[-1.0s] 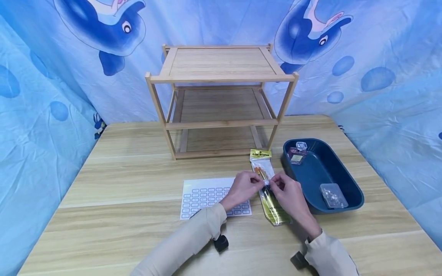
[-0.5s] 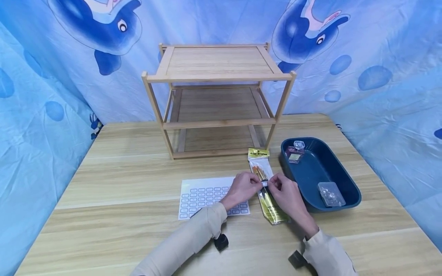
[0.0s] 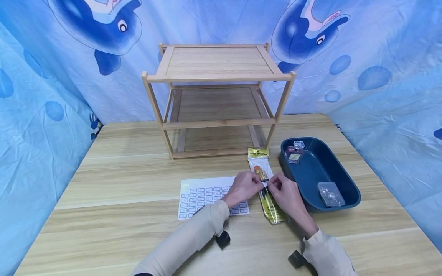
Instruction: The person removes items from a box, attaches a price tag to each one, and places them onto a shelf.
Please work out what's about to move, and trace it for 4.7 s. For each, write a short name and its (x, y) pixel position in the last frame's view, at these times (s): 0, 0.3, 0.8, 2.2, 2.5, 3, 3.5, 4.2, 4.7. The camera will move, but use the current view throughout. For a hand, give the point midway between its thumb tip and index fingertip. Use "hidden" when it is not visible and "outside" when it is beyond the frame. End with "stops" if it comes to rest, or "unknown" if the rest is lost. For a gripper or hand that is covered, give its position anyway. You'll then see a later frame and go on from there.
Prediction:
yellow and clear pack of artist brushes: (266, 188) (266, 188) (266, 188) (266, 188) (266, 187) (266, 187) (265, 184) (265, 181) (263, 176)
small white price tag sticker: (264, 184) (265, 184) (266, 184) (264, 184) (264, 184) (264, 183) (265, 181) (265, 178) (264, 174)
left hand: (259, 189) (259, 189) (257, 189) (257, 185) (255, 180) (257, 177) (252, 172) (256, 172) (253, 168)
right hand: (266, 184) (267, 184) (266, 185) (266, 182) (266, 183) (266, 182) (266, 179) (268, 174) (269, 172)

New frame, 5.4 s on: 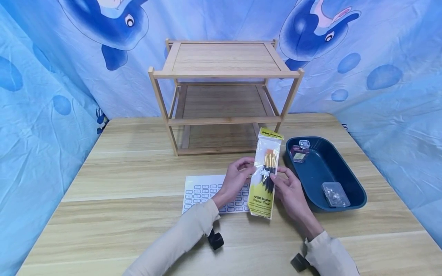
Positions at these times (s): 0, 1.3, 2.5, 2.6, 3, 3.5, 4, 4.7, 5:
yellow and clear pack of artist brushes: (265, 174) (273, 170) (281, 162) (283, 159) (282, 146) (272, 130) (266, 112) (260, 91) (253, 84)
small white price tag sticker: (265, 173) (272, 170) (279, 162) (280, 159) (280, 147) (270, 133) (263, 115) (257, 91) (251, 84)
left hand: (253, 165) (161, 122) (163, 117) stops
right hand: (269, 174) (278, 170) (286, 162) (288, 159) (287, 146) (279, 131) (272, 113) (267, 89) (261, 81)

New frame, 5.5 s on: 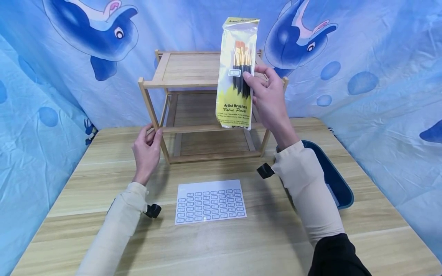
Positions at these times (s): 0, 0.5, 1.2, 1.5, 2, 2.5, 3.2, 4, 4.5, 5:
yellow and clear pack of artist brushes: (237, 74) (232, 61) (224, 52) (223, 52) (222, 65) stops
small white price tag sticker: (234, 73) (229, 60) (222, 50) (219, 51) (219, 64) stops
left hand: (152, 127) (153, 126) (152, 126) (152, 126) (152, 126) (152, 126) (154, 126) (152, 127) (156, 142) (193, 151)
right hand: (243, 70) (237, 56) (228, 45) (225, 45) (226, 55) (227, 58) (253, 71) (274, 115) (294, 133) (309, 153)

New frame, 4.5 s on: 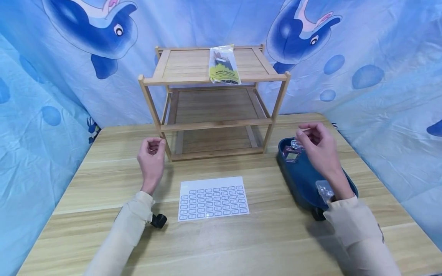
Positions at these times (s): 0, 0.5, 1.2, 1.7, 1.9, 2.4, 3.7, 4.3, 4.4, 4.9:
left hand: (157, 140) (194, 149) (230, 156) (247, 153) (252, 153) (264, 151) (302, 144) (304, 143) (304, 143) (300, 142)
right hand: (297, 129) (312, 149) (335, 172) (350, 183) (355, 186) (358, 191) stops

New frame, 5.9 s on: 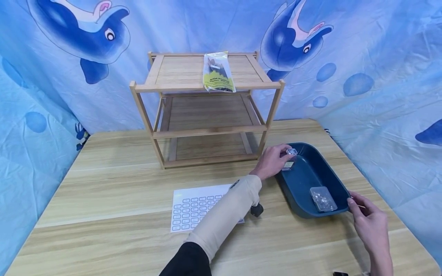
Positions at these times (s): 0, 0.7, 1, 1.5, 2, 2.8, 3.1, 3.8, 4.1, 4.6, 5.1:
square glass perfume bottle: (289, 161) (296, 161) (297, 162) (290, 167) (279, 179) (265, 194) (263, 197) stops
left hand: (290, 152) (297, 148) (298, 149) (290, 153) (276, 163) (259, 178) (258, 180) (253, 183) (253, 183) (245, 175) (210, 175)
right hand: (349, 197) (349, 198) (349, 198) (349, 198) (348, 198) (348, 197) (347, 197) (348, 197) (349, 197) (355, 195) (346, 186)

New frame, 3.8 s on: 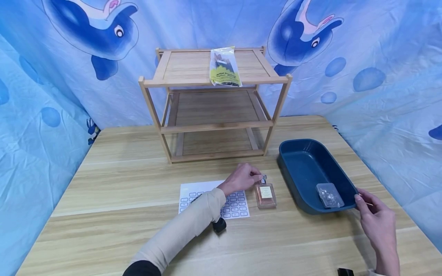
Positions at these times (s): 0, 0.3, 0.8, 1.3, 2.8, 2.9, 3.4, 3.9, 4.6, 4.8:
left hand: (259, 178) (259, 179) (250, 170) (216, 170) (184, 190) (183, 189) (181, 190) stops
right hand: (355, 194) (356, 194) (363, 193) (354, 183) (209, 198) (209, 195) (226, 181) (234, 182) stops

